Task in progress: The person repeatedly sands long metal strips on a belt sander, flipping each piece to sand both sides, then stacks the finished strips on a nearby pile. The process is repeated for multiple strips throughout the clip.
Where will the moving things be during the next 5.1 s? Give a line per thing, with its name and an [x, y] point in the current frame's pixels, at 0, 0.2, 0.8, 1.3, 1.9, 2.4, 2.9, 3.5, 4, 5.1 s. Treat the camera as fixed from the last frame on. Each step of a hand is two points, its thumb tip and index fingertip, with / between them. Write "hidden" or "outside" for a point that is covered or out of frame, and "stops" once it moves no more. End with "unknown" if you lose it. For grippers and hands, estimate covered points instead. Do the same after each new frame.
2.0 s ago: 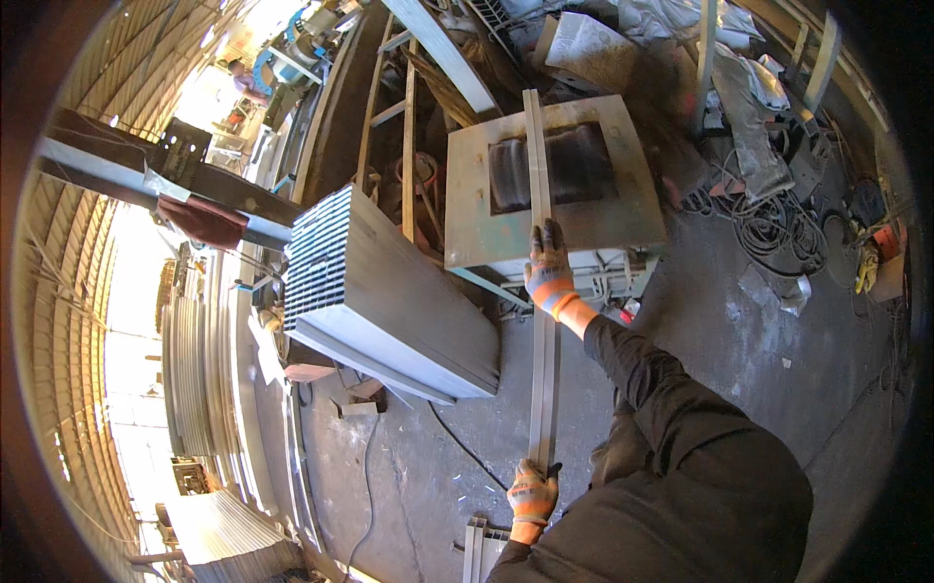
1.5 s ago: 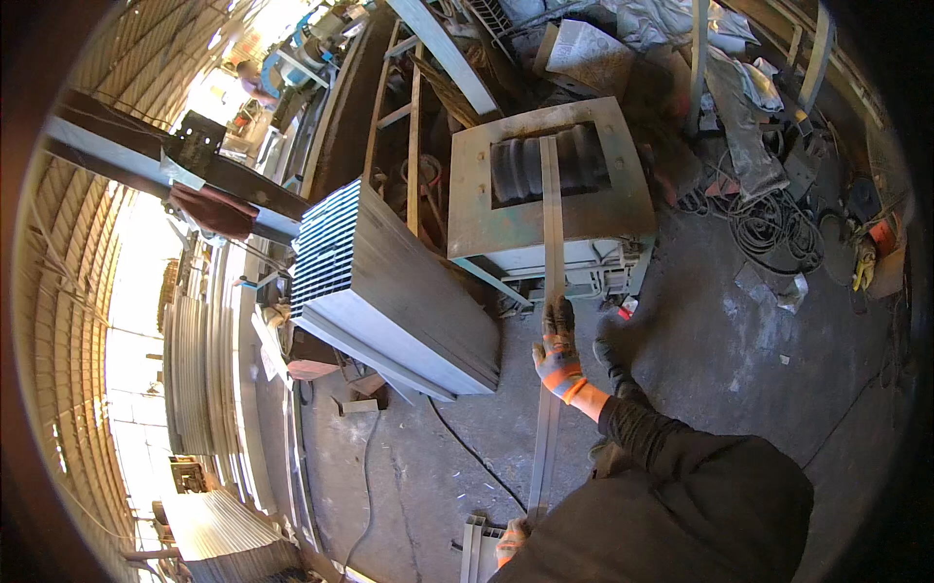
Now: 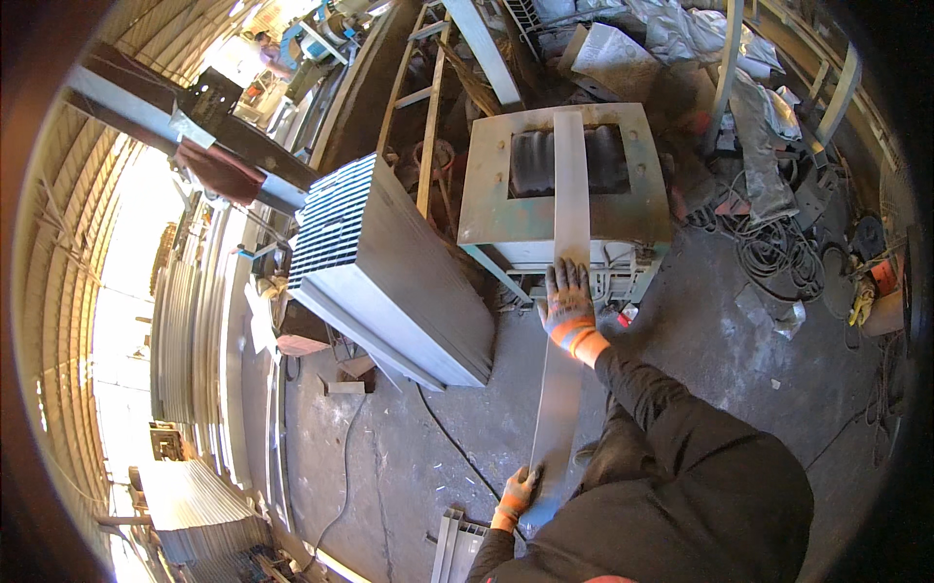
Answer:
pair of long rectangular metal tubes: [566, 313] [563, 345] [555, 196] [557, 199] [543, 351] [442, 479] [370, 319] [563, 238] [566, 198] [559, 275]
left hand: [538, 469]/[539, 467] [532, 504]/[533, 503] [564, 337]/[539, 333] [561, 335]/[540, 331] [524, 520]/[500, 520] outside [467, 515]/[428, 506] [538, 383]/[538, 372] [548, 306]/[543, 316] [541, 470]/[513, 455]
right hand: [541, 298]/[553, 265] [538, 349]/[548, 313] [548, 156]/[552, 130] [547, 158]/[548, 132] [528, 321]/[538, 287] [443, 481]/[426, 474] [371, 364]/[361, 334] [552, 169]/[555, 151] [549, 131]/[560, 114] [548, 237]/[553, 212]

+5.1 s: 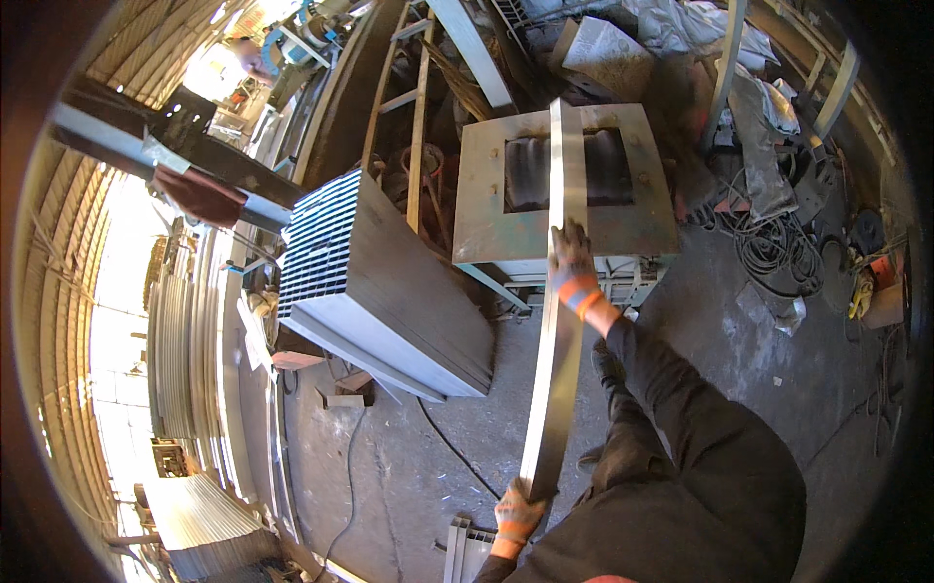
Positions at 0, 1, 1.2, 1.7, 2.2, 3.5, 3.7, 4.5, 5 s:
pair of long rectangular metal tubes: [563, 299] [563, 273] [567, 325] [560, 363] [568, 204] [565, 308] [557, 228] [561, 258] [555, 396]
left hand: [550, 495]/[522, 481] [560, 448]/[538, 434] [554, 506]/[533, 495] [524, 538]/[502, 521] [566, 330]/[563, 322] [554, 495]/[525, 484] [558, 397]/[534, 390] [561, 443]/[537, 432] [527, 541]/[513, 533]
right hand: [550, 258]/[555, 230] [547, 204]/[563, 173] [554, 270]/[572, 233] [563, 321]/[582, 288] [537, 143]/[553, 123] [545, 275]/[559, 234] [541, 181]/[557, 150] [548, 217]/[559, 185] [537, 385]/[562, 348]

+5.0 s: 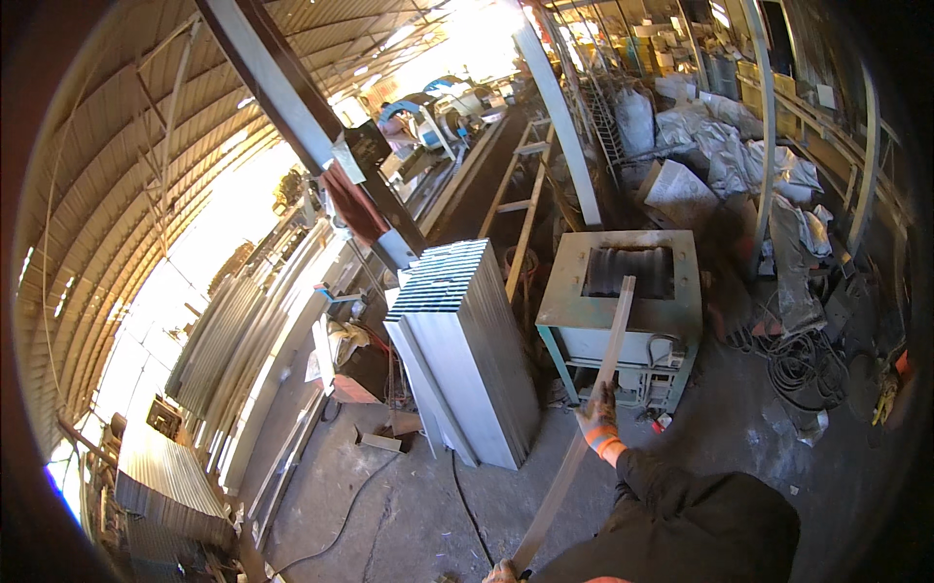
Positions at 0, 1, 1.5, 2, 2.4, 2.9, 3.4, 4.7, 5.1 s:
pair of long rectangular metal tubes: [591, 420] [578, 445] [579, 447] [596, 410] [623, 350] [631, 282] [625, 315] [621, 315] [631, 279]
left hand: [528, 558]/[516, 551] [507, 570]/[502, 560] [530, 573]/[521, 565] [545, 558]/[529, 557] [583, 467]/[574, 470] [611, 347]/[609, 347] [594, 420]/[595, 410] [588, 439]/[598, 431] [622, 348]/[614, 353]
right hand: [578, 410]/[604, 384] [603, 436]/[583, 440] [597, 434]/[571, 439] [605, 408]/[594, 415] [613, 322]/[624, 298] [615, 244]/[627, 231] [610, 286]/[620, 269] [626, 291]/[630, 271] [619, 252]/[625, 239]

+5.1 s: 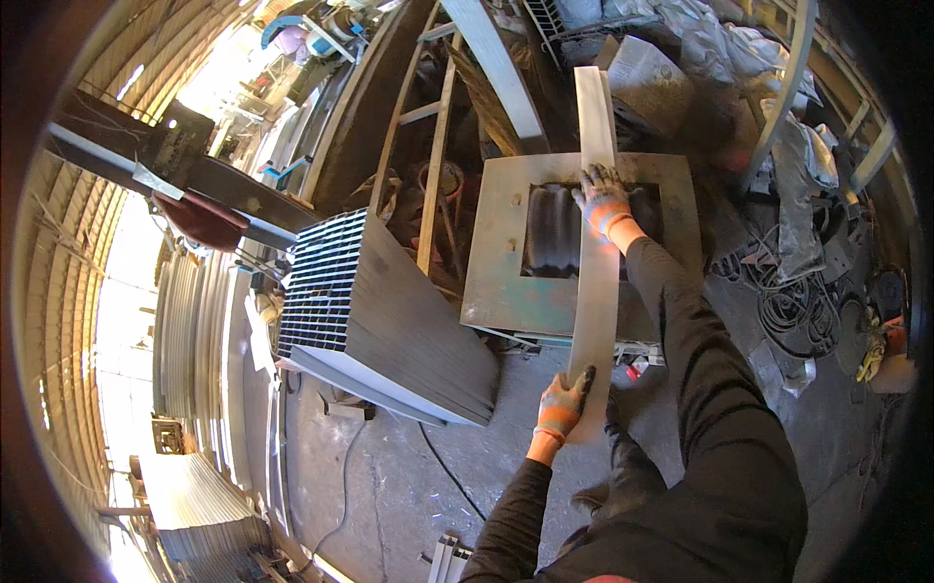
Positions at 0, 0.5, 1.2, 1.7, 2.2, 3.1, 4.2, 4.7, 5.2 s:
pair of long rectangular metal tubes: [600, 255] [585, 358] [520, 522] outside [514, 454] [604, 262] [564, 456] [558, 397] [591, 263]
left hand: [588, 380]/[576, 375] [549, 503]/[540, 496] outside outside outside/[502, 575] [575, 398]/[577, 386] [523, 575]/[514, 572] [520, 553]/[513, 539] [577, 383]/[560, 394]
right hand: [577, 200]/[584, 176] [563, 325]/[576, 294] [514, 541]/[470, 523] outside [508, 424]/[504, 403] [569, 186]/[585, 163] [534, 444]/[551, 409] [562, 374]/[581, 330] [571, 201]/[582, 180]

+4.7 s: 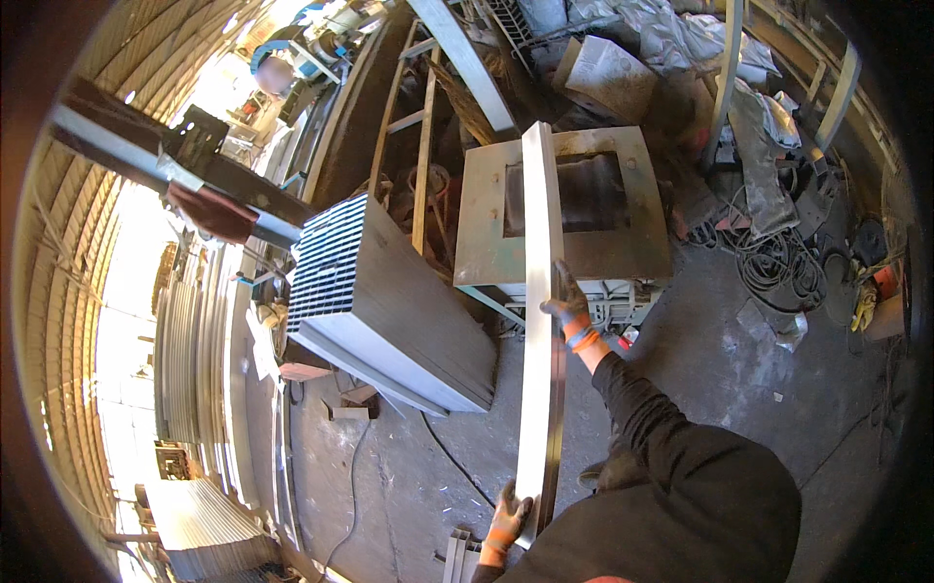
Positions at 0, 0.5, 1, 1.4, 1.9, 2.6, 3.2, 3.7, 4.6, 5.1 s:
pair of long rectangular metal tubes: [544, 328] [558, 208] [559, 291] [540, 437] [531, 488] [508, 496] [365, 498] [217, 442] [255, 402] [316, 376]
left hand: [528, 498]/[521, 488] [561, 316]/[547, 333] [549, 438]/[538, 444] [519, 552]/[510, 550] [504, 579]/[515, 580] outside/[495, 573] [476, 574]/[440, 549] [263, 471]/[233, 454] [327, 408]/[300, 387] [308, 362]/[299, 350]
right hand: [545, 305]/[557, 265] [539, 170]/[547, 153] [542, 265]/[550, 240] [524, 403]/[536, 373] [540, 430]/[533, 423] [534, 444]/[522, 436] [390, 529]/[369, 495] [342, 497]/[314, 469] [274, 403]/[273, 382] [349, 365]/[352, 352]

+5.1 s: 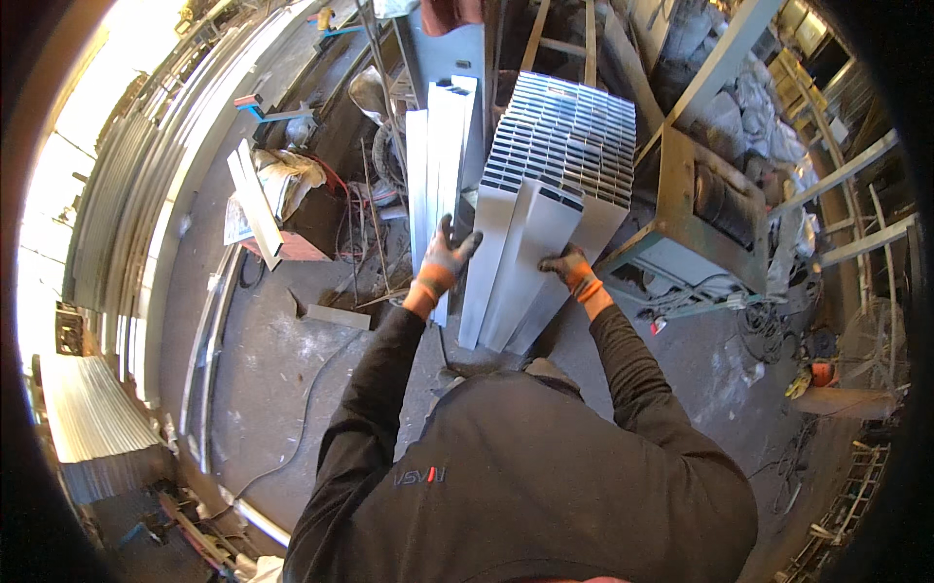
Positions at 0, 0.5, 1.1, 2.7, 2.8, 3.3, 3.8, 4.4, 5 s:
second pair of long rectangular metal tubes: [444, 197] [444, 197] [444, 197] [452, 157] [453, 156] [438, 183] [394, 303] [378, 340] [635, 340]
left hand: [474, 239]/[445, 217] [494, 218]/[477, 206] [496, 228]/[485, 214] [466, 117]/[470, 101] [466, 112]/[469, 103] [458, 130]/[455, 113] [354, 307]/[339, 302] [520, 397]/[405, 377] [564, 512]/[545, 505]
right hand: [539, 264]/[543, 248] [524, 259]/[524, 246] [525, 259]/[532, 255] [563, 421]/[573, 423] [561, 421]/[569, 423] [561, 401]/[573, 399] [468, 316]/[464, 280] [471, 424]/[449, 396] [704, 309]/[694, 296]

